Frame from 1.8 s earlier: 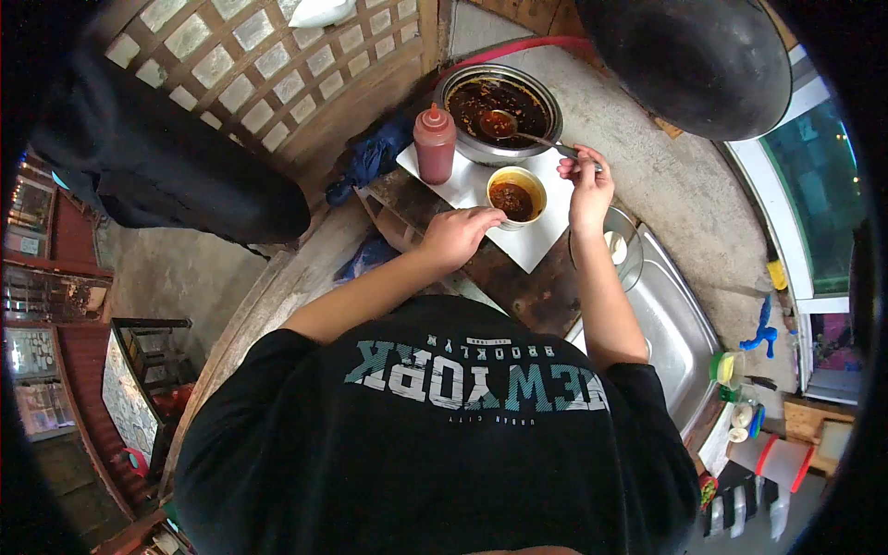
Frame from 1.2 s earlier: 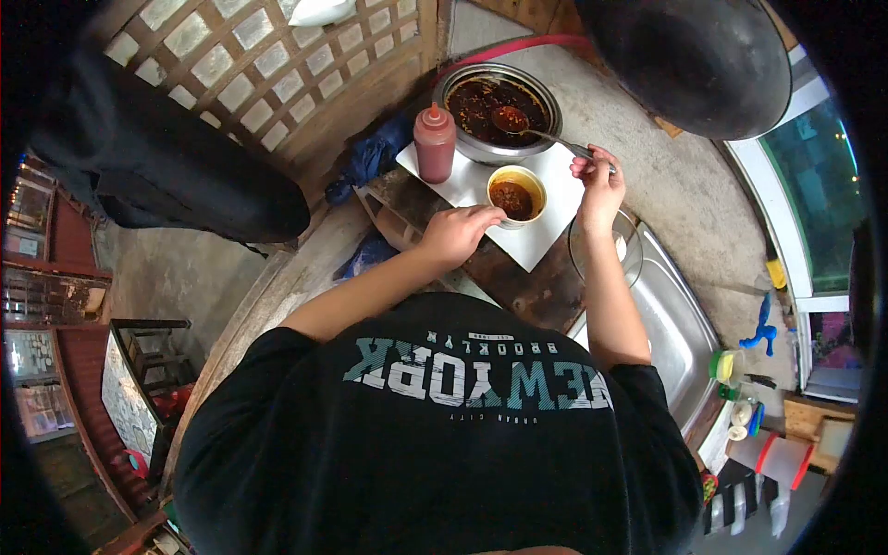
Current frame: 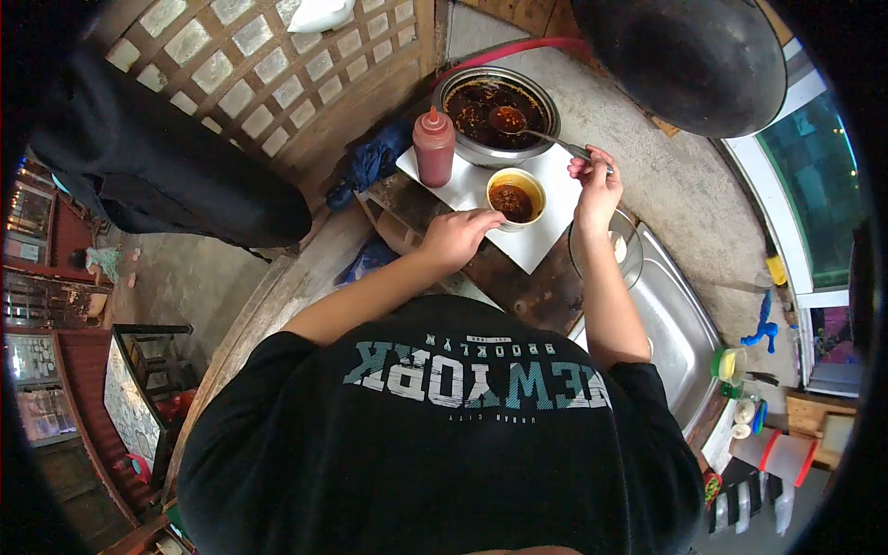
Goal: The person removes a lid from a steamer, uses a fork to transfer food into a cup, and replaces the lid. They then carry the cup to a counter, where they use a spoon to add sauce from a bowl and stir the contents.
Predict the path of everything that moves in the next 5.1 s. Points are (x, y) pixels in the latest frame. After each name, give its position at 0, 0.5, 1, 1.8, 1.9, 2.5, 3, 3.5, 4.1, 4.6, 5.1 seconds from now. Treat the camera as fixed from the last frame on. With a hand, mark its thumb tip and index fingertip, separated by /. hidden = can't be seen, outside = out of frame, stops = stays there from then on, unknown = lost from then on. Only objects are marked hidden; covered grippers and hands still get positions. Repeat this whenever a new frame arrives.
metal serving spoon: (545, 136) (565, 145) (559, 218) (567, 215) (570, 212) (561, 126) (538, 140) (546, 134) stops
right hand: (598, 154)/(588, 147) (635, 175)/(623, 167) (606, 248)/(600, 241) (628, 258)/(620, 246) (633, 254)/(624, 241) (584, 152)/(581, 143) (589, 155)/(578, 150) (604, 154)/(592, 146) (609, 153)/(597, 144) stops

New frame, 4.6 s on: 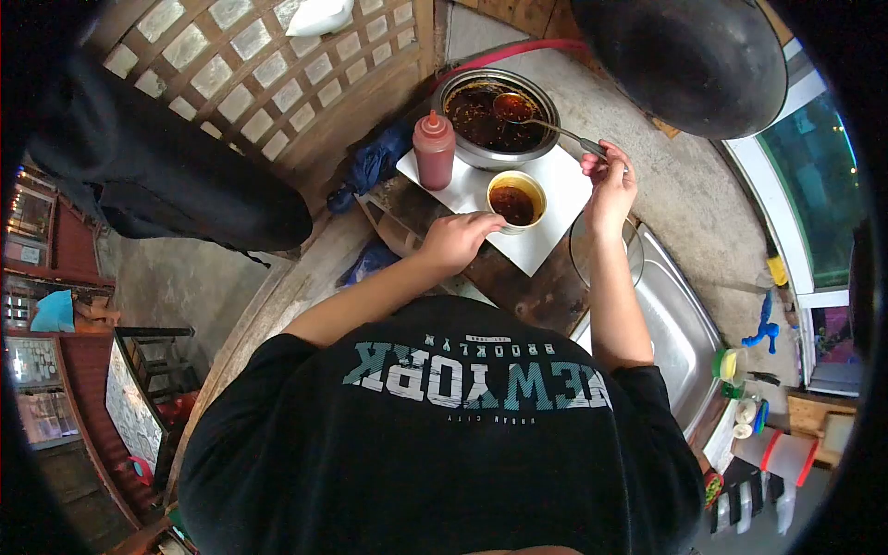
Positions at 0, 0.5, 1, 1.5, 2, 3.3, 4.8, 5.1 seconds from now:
metal serving spoon: (555, 128) (550, 130) (547, 140) (571, 175) (559, 229) (552, 118) (557, 126) (548, 137)
right hand: (614, 152)/(602, 143) (611, 154)/(599, 144) (606, 162)/(593, 152) (645, 210)/(632, 199) (584, 267)/(582, 257) (582, 140)/(577, 130) (614, 151)/(602, 140) (604, 158)/(591, 149)

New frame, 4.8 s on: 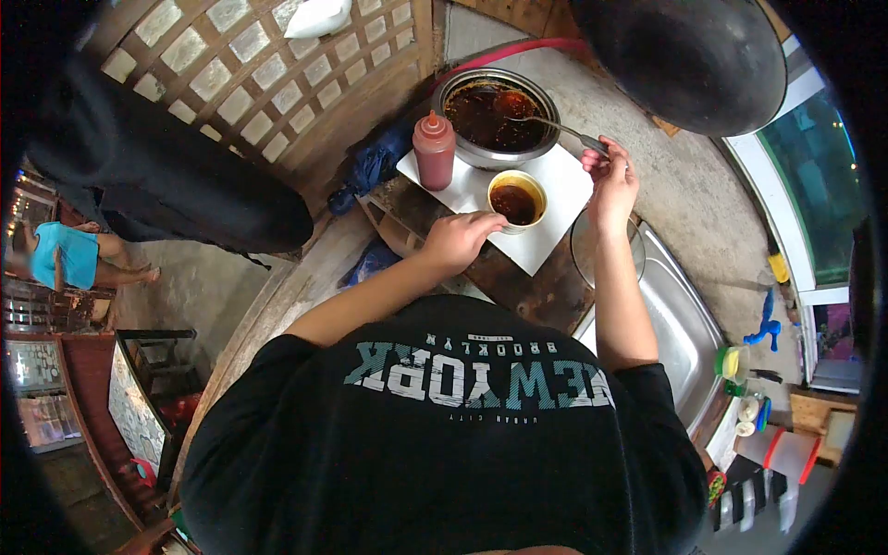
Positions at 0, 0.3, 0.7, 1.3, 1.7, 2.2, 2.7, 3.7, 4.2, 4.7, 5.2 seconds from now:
metal serving spoon: (556, 125) (548, 136) (554, 127) (555, 139) (572, 173) (562, 221) (566, 224) (567, 211) (570, 127) (541, 141) (551, 135)
right hand: (614, 150)/(602, 139) (605, 157)/(592, 148) (613, 150)/(599, 140) (616, 163)/(603, 153) (648, 209)/(634, 197) (596, 262)/(590, 253) (602, 271)/(596, 259) (632, 247)/(620, 233) (627, 156)/(615, 143) (589, 154)/(576, 147) (611, 154)/(596, 145)

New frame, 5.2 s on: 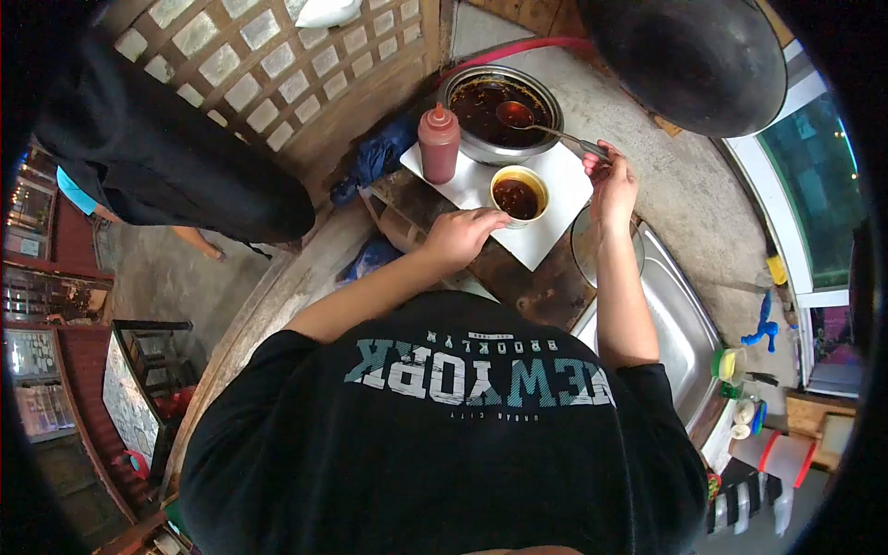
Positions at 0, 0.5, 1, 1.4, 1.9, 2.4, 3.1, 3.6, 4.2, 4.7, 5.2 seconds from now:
metal serving spoon: (555, 132) (563, 125) (553, 135) (561, 125) (559, 127) (550, 136) (574, 186) (561, 223) (574, 206) (582, 129) (517, 109)
right hand: (614, 152)/(599, 143) (621, 148)/(606, 138) (610, 155)/(597, 145) (618, 148)/(605, 137) (615, 149)/(602, 139) (606, 158)/(593, 148) (646, 219)/(631, 206) (590, 260)/(584, 247) (635, 253)/(623, 237) (642, 165)/(628, 151) (533, 132)/(529, 123)

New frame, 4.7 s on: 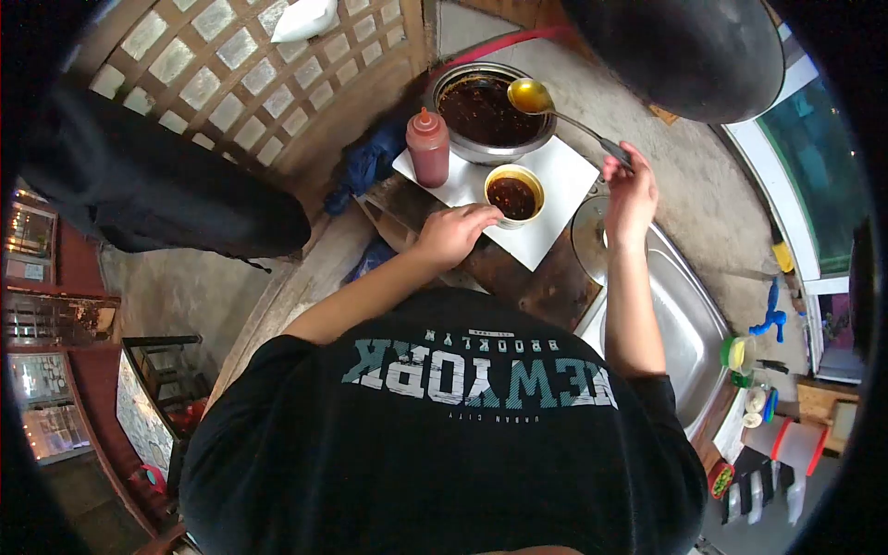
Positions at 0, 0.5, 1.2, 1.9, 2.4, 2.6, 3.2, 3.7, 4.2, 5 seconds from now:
metal serving spoon: (573, 123) (505, 107) (498, 127) (499, 134) (493, 129) (492, 129) (510, 125) (532, 123) (541, 125) (547, 120)
right hand: (638, 157)/(623, 143) (523, 130)/(518, 120) (515, 150)/(508, 141) (517, 156)/(509, 146) (520, 147)/(513, 141) (518, 147)/(510, 140) (554, 136)/(539, 132) (592, 139)/(574, 130) (599, 142)/(581, 133) (600, 139)/(583, 130)

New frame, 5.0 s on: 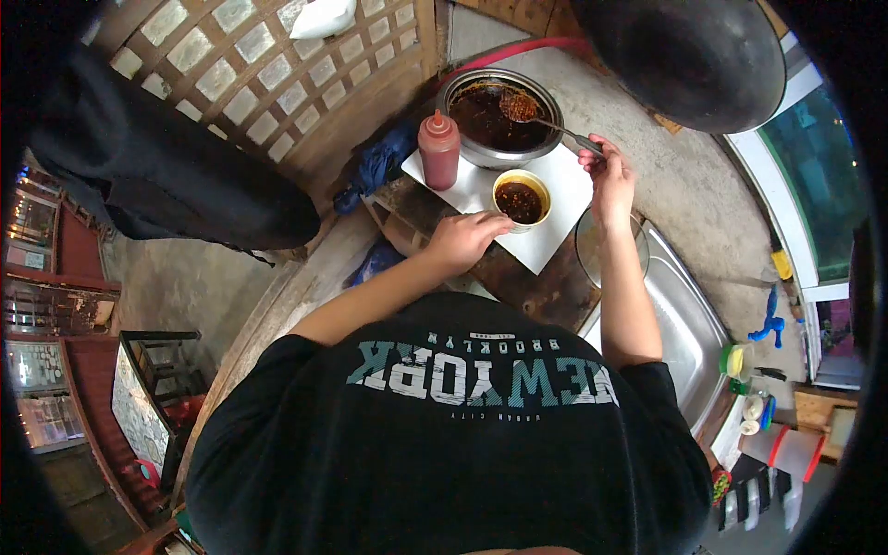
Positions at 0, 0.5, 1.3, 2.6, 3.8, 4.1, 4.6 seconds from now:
metal serving spoon: (556, 126) (555, 126) (582, 182) (546, 236) (583, 201) (577, 130) (546, 127)
left hand: (504, 232)/(509, 225) (504, 230)/(509, 223) (502, 229)/(511, 221) (502, 228)/(509, 222) (501, 231)/(507, 224) (501, 233)/(508, 217) (387, 207)/(388, 192)
right hand: (607, 146)/(591, 137) (605, 146)/(589, 135) (659, 223)/(640, 207) (558, 302)/(554, 283) (636, 261)/(624, 245) (612, 167)/(601, 156) (570, 119)/(558, 120)

